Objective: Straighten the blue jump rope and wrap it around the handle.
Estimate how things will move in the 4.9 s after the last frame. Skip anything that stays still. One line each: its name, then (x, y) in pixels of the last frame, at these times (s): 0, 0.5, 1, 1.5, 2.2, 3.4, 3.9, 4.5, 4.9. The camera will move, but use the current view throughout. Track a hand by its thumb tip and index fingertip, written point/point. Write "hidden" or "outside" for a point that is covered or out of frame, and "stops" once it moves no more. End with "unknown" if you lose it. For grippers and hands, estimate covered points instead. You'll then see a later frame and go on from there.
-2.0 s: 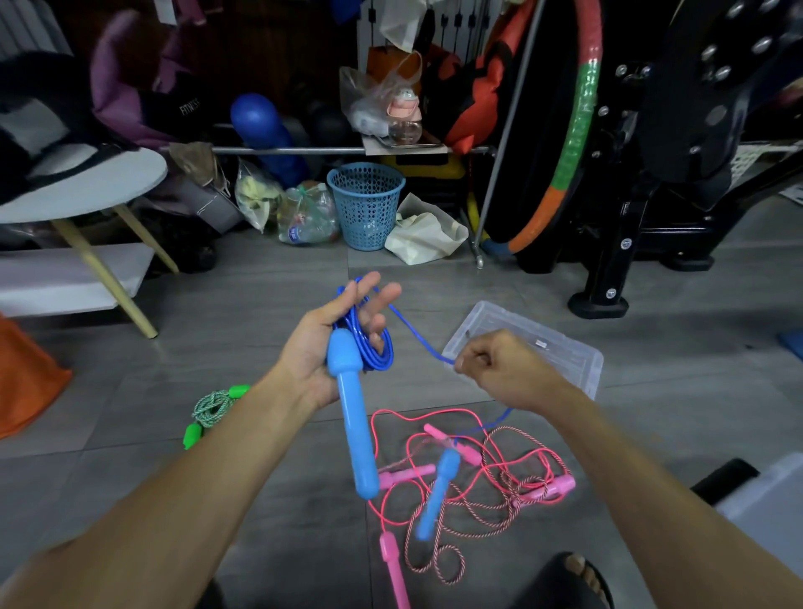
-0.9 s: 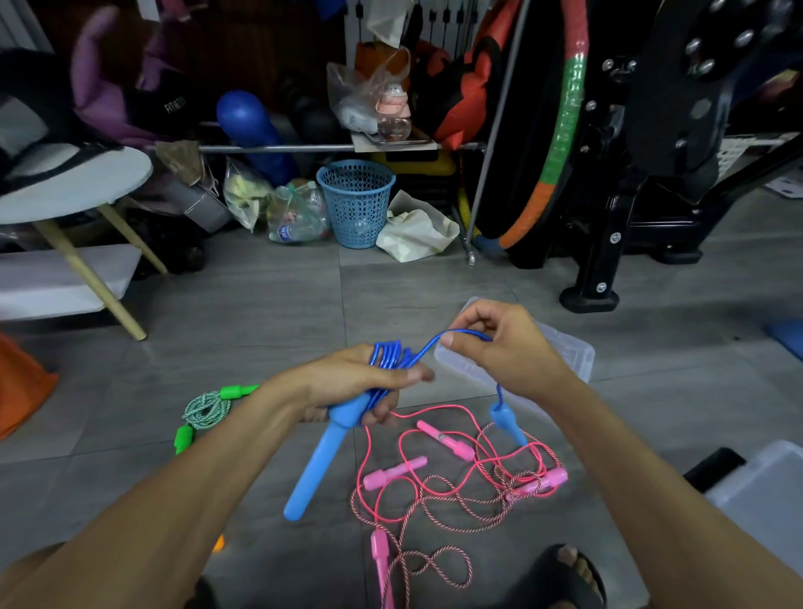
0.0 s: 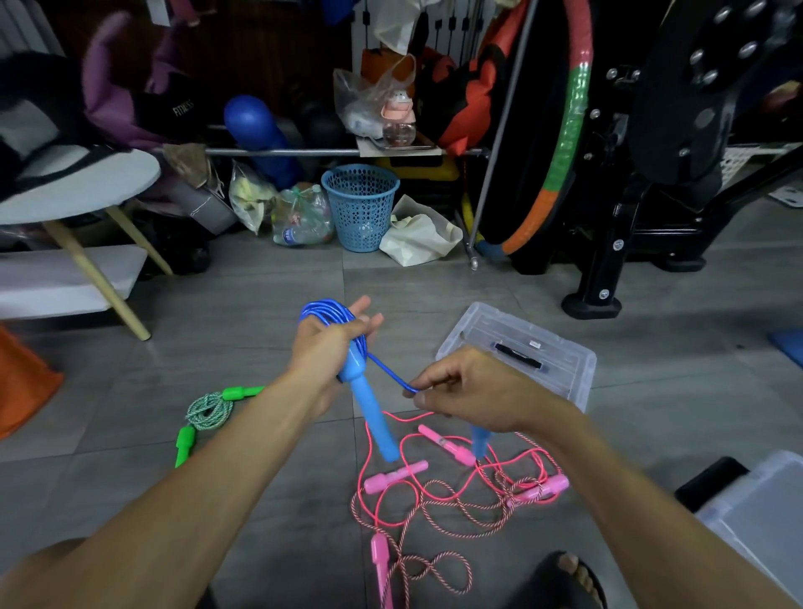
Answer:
blue jump rope: (344, 339) (397, 389) (400, 411) (413, 385) (410, 440) (421, 384) (421, 387) (394, 366) (387, 382)
left hand: (369, 324)/(369, 316) (412, 433)/(419, 421) (405, 446)/(411, 443) (399, 390)/(407, 346) (399, 435)/(417, 408) (415, 377)/(412, 342) (421, 379)/(412, 348) (391, 357)/(377, 337) (375, 382)/(370, 359)
right hand: (414, 398)/(402, 398) (438, 385)/(407, 348) (423, 421)/(411, 408) (430, 378)/(438, 388) (453, 333)/(454, 314) (432, 335)/(421, 364) (428, 325)/(414, 381) (437, 380)/(417, 366) (419, 380)/(421, 357)

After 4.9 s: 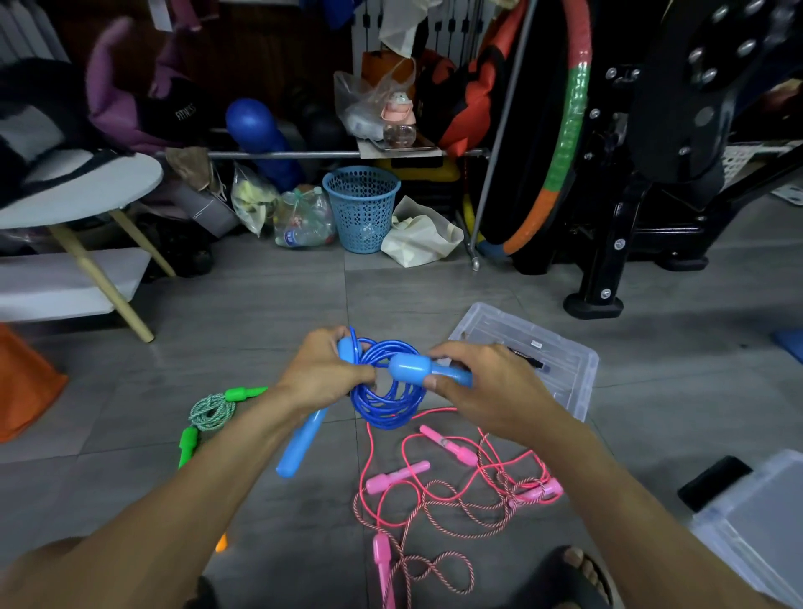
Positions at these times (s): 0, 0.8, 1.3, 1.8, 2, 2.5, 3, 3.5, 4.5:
blue jump rope: (386, 380) (378, 356) (423, 367) (432, 349) (434, 350) (433, 355) (437, 349) (442, 346) (443, 356)
left hand: (374, 381)/(369, 358) (360, 354)/(357, 341) (406, 370)/(410, 356) (424, 363)/(416, 355) (427, 368)/(422, 360) (416, 373)/(412, 369) (421, 374)/(421, 365) (433, 370)/(426, 355) (436, 399)/(441, 375)
right hand: (418, 378)/(420, 356) (465, 342)/(462, 323) (490, 331)/(507, 334) (466, 317)/(457, 315) (462, 314)/(452, 311) (414, 359)/(420, 373) (437, 349)/(438, 365) (448, 346)/(437, 347) (445, 352)/(414, 349)

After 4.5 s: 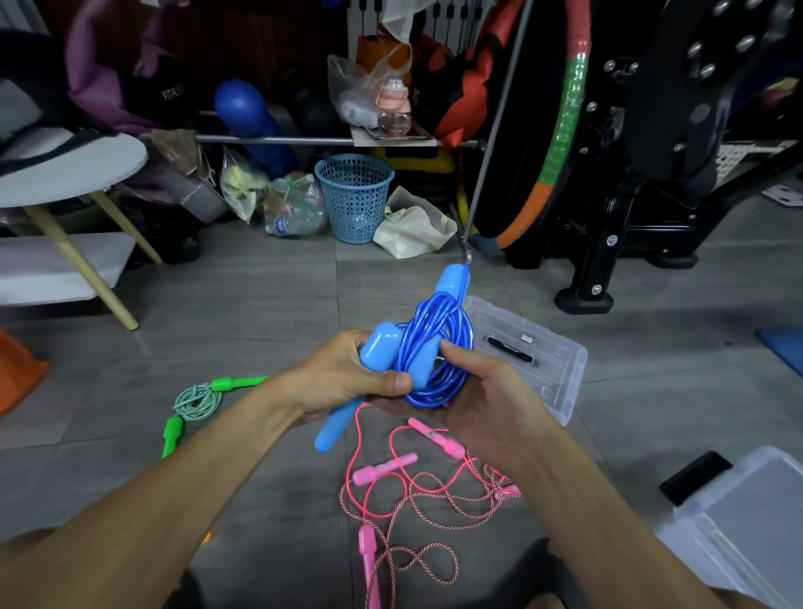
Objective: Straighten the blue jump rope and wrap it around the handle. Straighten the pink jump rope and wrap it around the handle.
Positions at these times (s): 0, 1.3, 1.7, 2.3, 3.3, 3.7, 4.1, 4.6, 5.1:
blue jump rope: (430, 350) (388, 358) (395, 370) (395, 375) (276, 444) (250, 463) (239, 469) (247, 473) (247, 473)
pink jump rope with striped cord: (437, 510) (437, 510) (437, 510) (437, 510) (437, 510) (437, 510) (437, 510) (437, 510) (388, 476)
left hand: (422, 394)/(428, 370) (381, 361)/(373, 351) (388, 376)/(384, 363) (391, 384)/(386, 369) (263, 446)/(253, 452) (241, 471)/(227, 480) (237, 500)/(219, 506) (311, 530)/(295, 517) (358, 480)/(342, 470)
right hand: (433, 347)/(402, 343) (476, 366)/(469, 385) (439, 379)/(439, 376) (429, 412)/(413, 349) (279, 435)/(291, 441) (251, 457)/(268, 445) (241, 457)/(260, 444) (318, 438)/(333, 432) (397, 460)/(399, 455)

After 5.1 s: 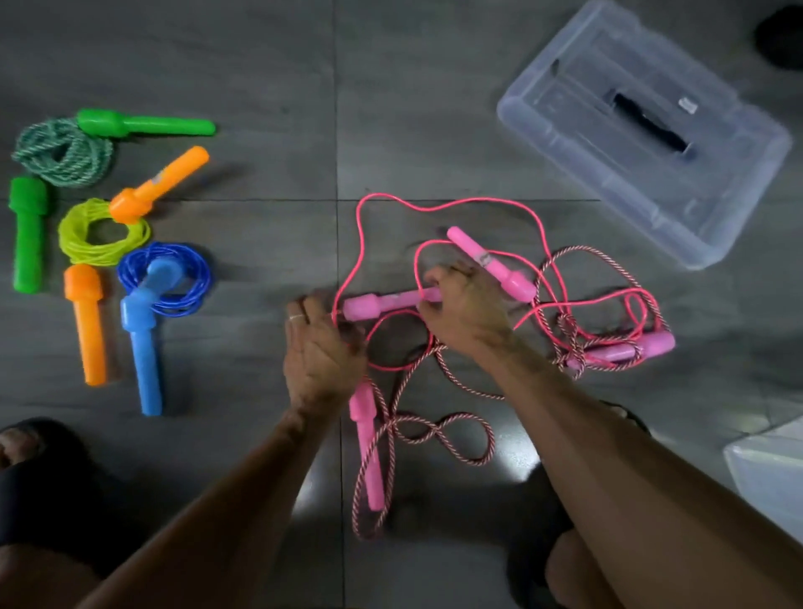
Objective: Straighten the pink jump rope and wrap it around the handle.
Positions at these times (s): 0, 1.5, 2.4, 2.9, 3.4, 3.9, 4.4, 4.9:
pink jump rope with solid pink cord: (458, 283) (483, 505) stops

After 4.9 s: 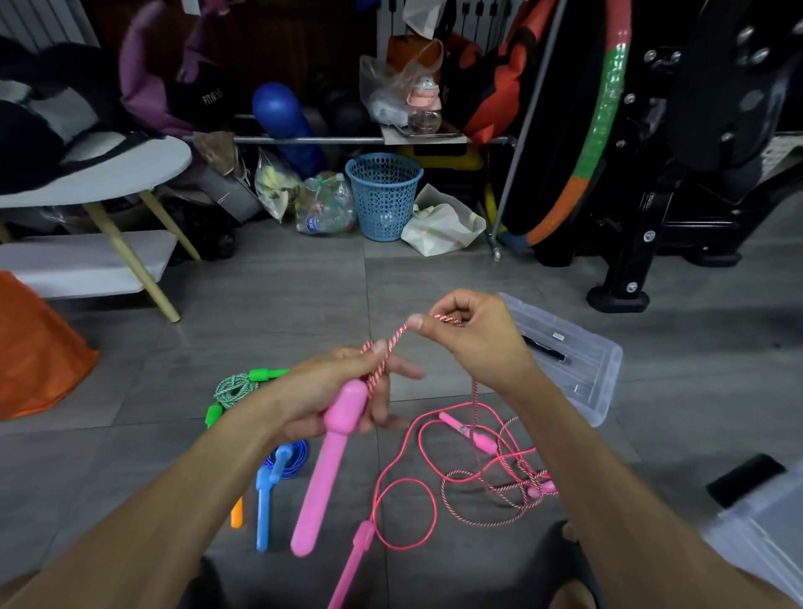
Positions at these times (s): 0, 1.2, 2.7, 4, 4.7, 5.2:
pink jump rope with striped cord: (366, 377) (361, 366) (374, 376) (336, 344) (343, 361) (323, 357)
left hand: (395, 347)/(421, 380) (389, 353)/(392, 375) (400, 360)/(408, 355) (359, 325)/(355, 292) (358, 323)/(372, 341) (332, 319)/(347, 306)
right hand: (406, 317)/(426, 325) (404, 356)/(404, 358) (420, 342)/(408, 329) (388, 399)/(394, 413) (446, 346)/(449, 352) (436, 370)/(433, 385)

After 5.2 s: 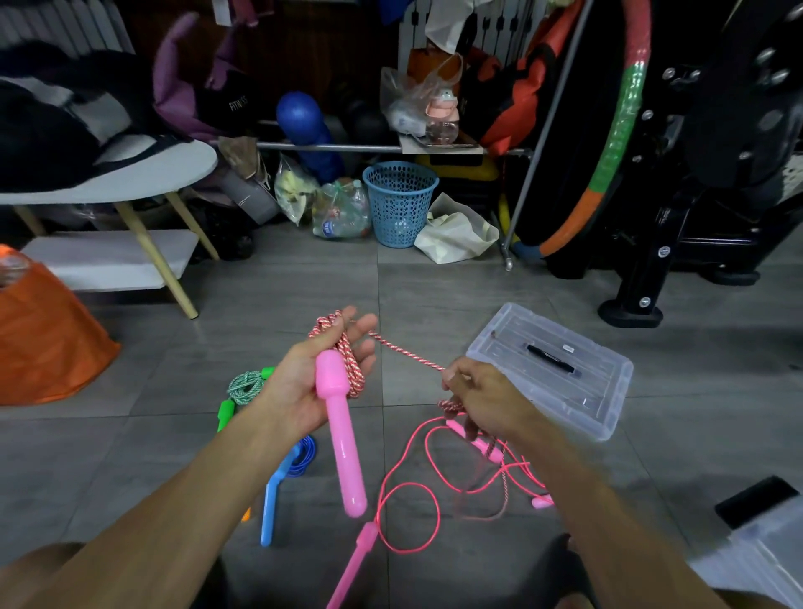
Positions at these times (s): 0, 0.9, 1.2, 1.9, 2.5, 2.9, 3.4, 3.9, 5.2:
pink jump rope with striped cord: (339, 355) (387, 402) (382, 391) (347, 345) (399, 391) (399, 403) (342, 342) (376, 350) (348, 339)
left hand: (349, 320)/(363, 308) (412, 403)/(416, 429) (410, 396)/(436, 402) (370, 333)/(376, 312) (428, 385)/(427, 391) (424, 430)/(456, 411) (350, 320)/(371, 296) (407, 363)/(423, 341) (353, 312)/(369, 304)
right hand: (446, 374)/(443, 388) (455, 355)/(444, 350) (458, 343)/(452, 334) (421, 400)/(400, 392) (432, 396)/(426, 403) (455, 377)/(454, 365) (467, 365)/(473, 374) (417, 410)/(419, 417) (445, 391)/(440, 401)

